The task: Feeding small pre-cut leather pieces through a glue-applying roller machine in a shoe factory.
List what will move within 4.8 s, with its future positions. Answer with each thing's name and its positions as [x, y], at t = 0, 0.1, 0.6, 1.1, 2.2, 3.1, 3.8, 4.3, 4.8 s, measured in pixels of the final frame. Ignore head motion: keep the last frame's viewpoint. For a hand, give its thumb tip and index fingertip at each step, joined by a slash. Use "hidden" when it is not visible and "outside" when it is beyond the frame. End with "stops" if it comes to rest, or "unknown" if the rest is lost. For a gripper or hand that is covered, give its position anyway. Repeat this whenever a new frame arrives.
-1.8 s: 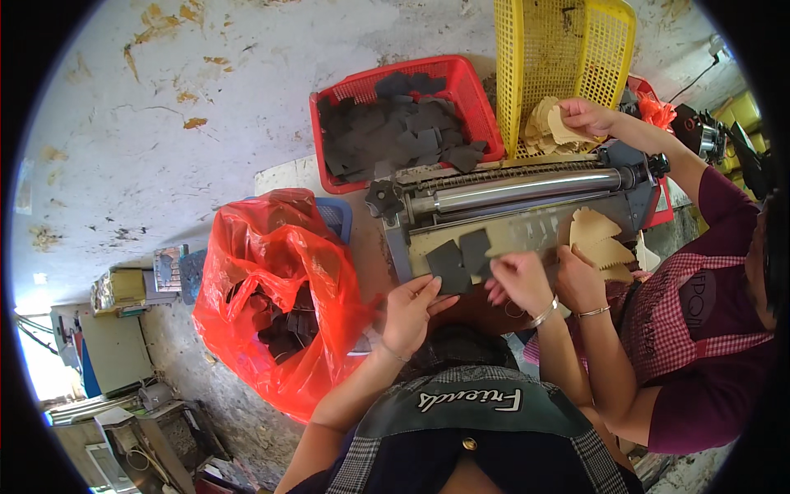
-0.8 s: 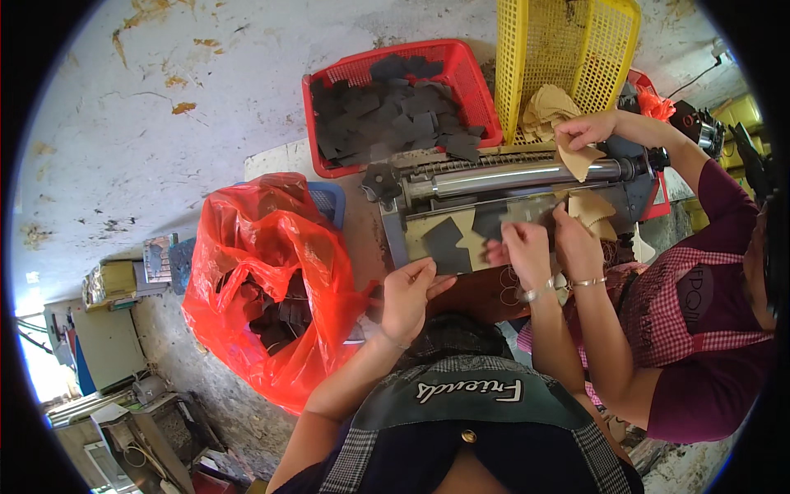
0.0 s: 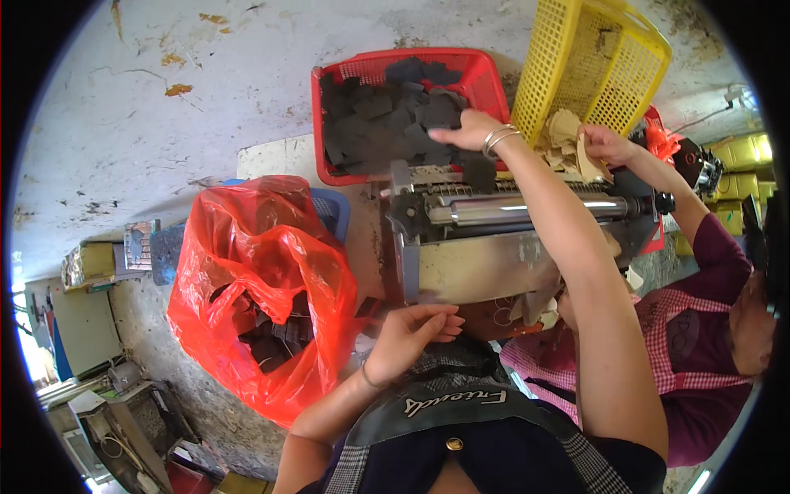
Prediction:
stack of dark leather pieces: hidden hidden hidden hidden hidden [374, 314] [400, 326] [450, 319] [451, 304]
left hand: [442, 317]/[455, 308] [433, 317]/[446, 307] [426, 298]/[440, 291] [423, 297]/[437, 290] [411, 297]/[426, 290] [382, 328]/[357, 305] [386, 335]/[376, 318] [472, 336]/[468, 304] [465, 308]/[461, 290]
right hand: [432, 138]/[458, 129] [422, 153]/[455, 139] [445, 167]/[461, 150] [451, 166]/[461, 155] [437, 143]/[423, 137] [470, 374]/[461, 368] [414, 340]/[405, 320] [470, 332]/[473, 314] [482, 312]/[477, 309]

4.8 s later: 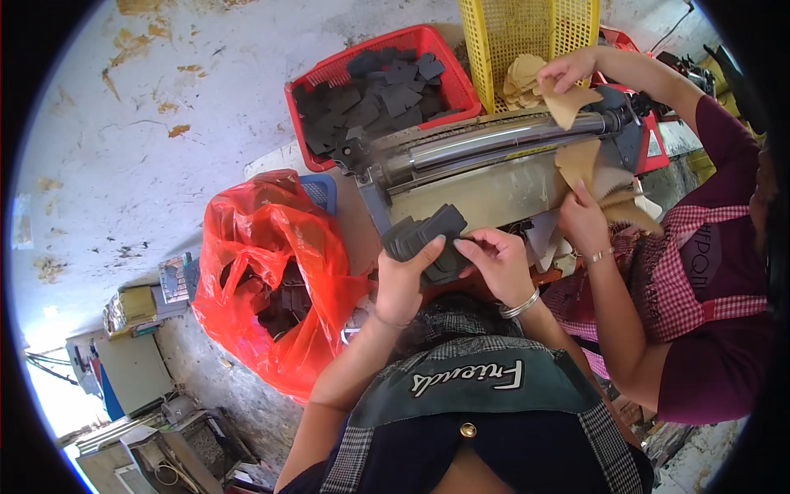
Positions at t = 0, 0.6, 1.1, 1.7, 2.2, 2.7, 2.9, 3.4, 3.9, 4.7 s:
stack of dark leather pieces: [427, 242] [446, 283] [442, 274] [440, 265] [443, 263] [447, 261] [456, 261] [456, 263] [456, 265] [455, 270]
metal feed tray: [500, 195] [500, 195] [516, 212] [512, 214] [511, 207] [510, 207] [509, 207] [494, 199] [507, 201] [512, 196]
left hand: [439, 241]/[433, 226] [448, 291]/[451, 265] [444, 277]/[449, 256] [443, 266]/[449, 253] [445, 264]/[451, 247] [449, 262]/[453, 246] [458, 263]/[462, 245] [461, 269]/[456, 248] [462, 272]/[455, 250] [458, 275]/[460, 255]
right hand: [461, 245]/[460, 246] [479, 218]/[474, 228] [516, 226]/[510, 234] [563, 212]/[557, 202] [557, 203]/[552, 194] [554, 201]/[545, 193] [557, 201]/[550, 194] [462, 158]/[475, 171] [418, 172]/[464, 196] [536, 259]/[540, 254]

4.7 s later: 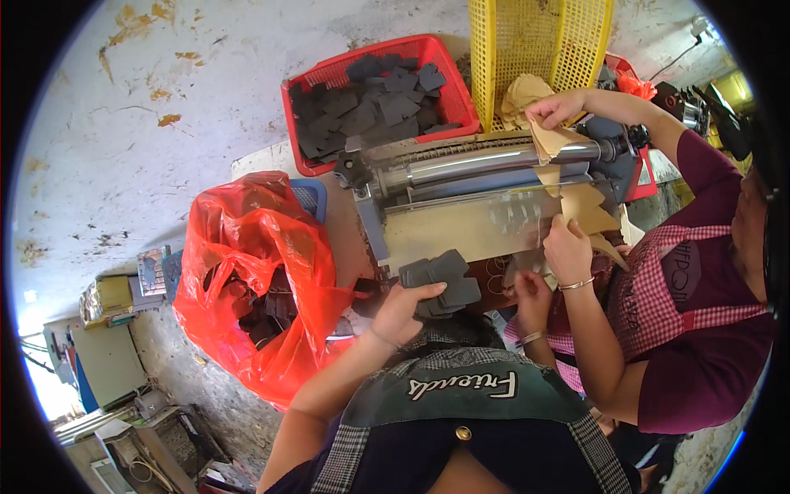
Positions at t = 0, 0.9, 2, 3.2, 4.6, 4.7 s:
stack of dark leather pieces: [439, 282] [427, 269] [404, 262] [396, 261] [410, 242] [411, 245]
left hand: [443, 287]/[444, 268] [435, 275]/[430, 257] [417, 265]/[417, 246] [413, 258]/[412, 249] [422, 259]/[417, 243] [424, 256]/[420, 240]
right hand: [516, 273]/[519, 269] [465, 272]/[459, 277] [453, 250]/[457, 267] [452, 225]/[458, 242] [445, 248]/[445, 257] [445, 249]/[446, 257]

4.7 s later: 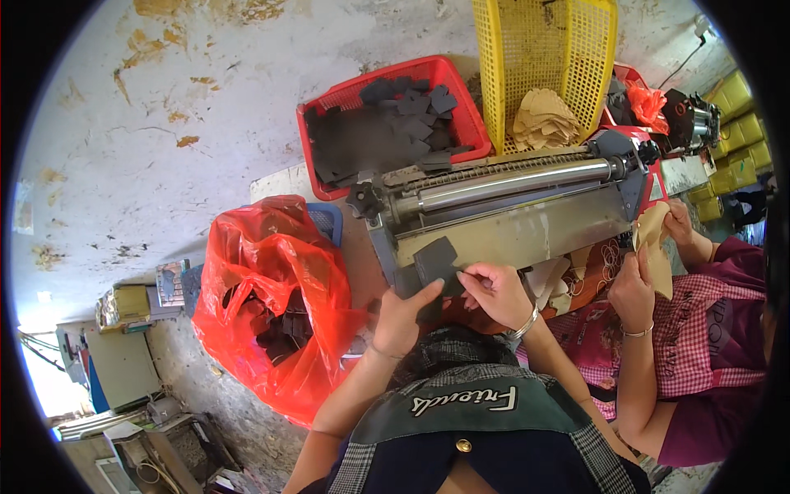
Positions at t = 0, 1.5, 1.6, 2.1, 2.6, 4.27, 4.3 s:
stack of dark leather pieces: [426, 275] [424, 296] [419, 297] [419, 273] [424, 276] [415, 274] [418, 274]
left hand: [439, 287]/[435, 271] [429, 308]/[427, 299] [424, 311]/[422, 300] [428, 291]/[422, 278] [429, 295]/[427, 281] [423, 279]/[423, 267] [422, 278]/[422, 266]
right hand: [461, 280]/[462, 287] [442, 160]/[422, 155] [440, 143]/[421, 145] [419, 86]/[416, 70] [461, 285]/[459, 289] [447, 281]/[454, 291] [448, 283]/[454, 294]

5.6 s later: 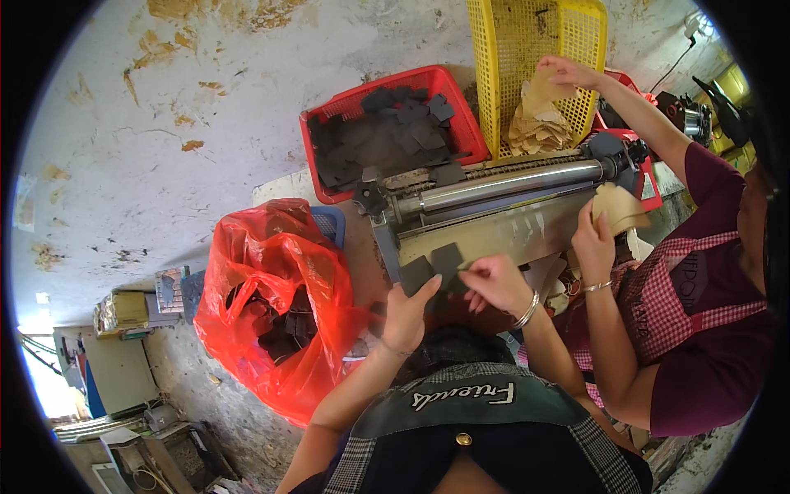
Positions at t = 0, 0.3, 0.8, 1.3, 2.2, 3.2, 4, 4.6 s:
stack of dark leather pieces: [421, 277] [424, 273] [422, 271] [427, 272] [438, 270] [438, 272] hidden hidden
left hand: [433, 281]/[430, 266] [436, 280]/[437, 268] [429, 276]/[432, 269] [427, 277]/[431, 270] [428, 280]/[431, 277] [427, 285]/[419, 284] [445, 297]/[445, 286] [424, 315]/[426, 303]
right hand: [461, 271]/[465, 283] [451, 275]/[457, 287] [448, 282]/[454, 293] [448, 285]/[454, 293] [454, 282]/[459, 293] [460, 288]/[456, 293] [476, 240]/[474, 255] [432, 136]/[420, 125]

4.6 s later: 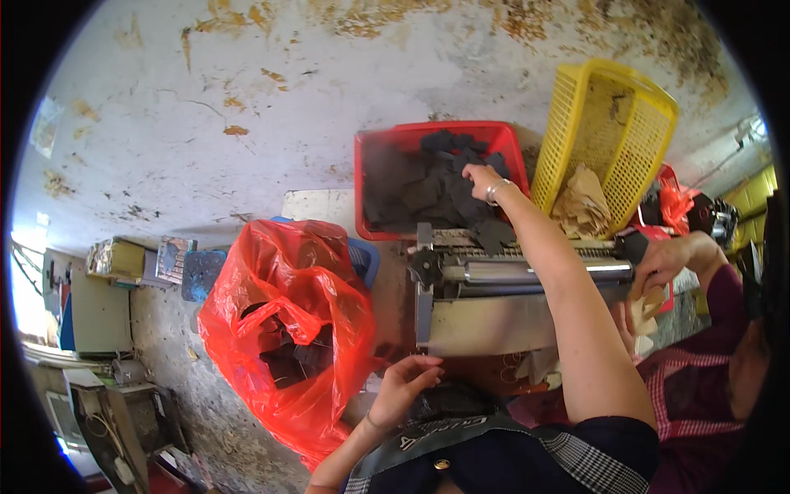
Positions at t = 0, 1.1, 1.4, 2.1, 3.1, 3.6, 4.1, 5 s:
stack of dark leather pieces: hidden hidden hidden [385, 367] [442, 361] [441, 354] [444, 344] [445, 356]
left hand: [436, 376]/[439, 364] [422, 365]/[426, 358] [417, 371]/[421, 364] [396, 375]/[380, 355] [455, 374]/[457, 354] [453, 360]/[450, 340] [456, 353]/[454, 332] [453, 367]/[449, 344]
right hand: [474, 190]/[464, 176] [496, 197]/[481, 184] [480, 210]/[479, 177] [429, 422]/[443, 431] [469, 382]/[474, 376] [499, 301]/[499, 304] [499, 303]/[497, 314] [475, 241]/[477, 229]

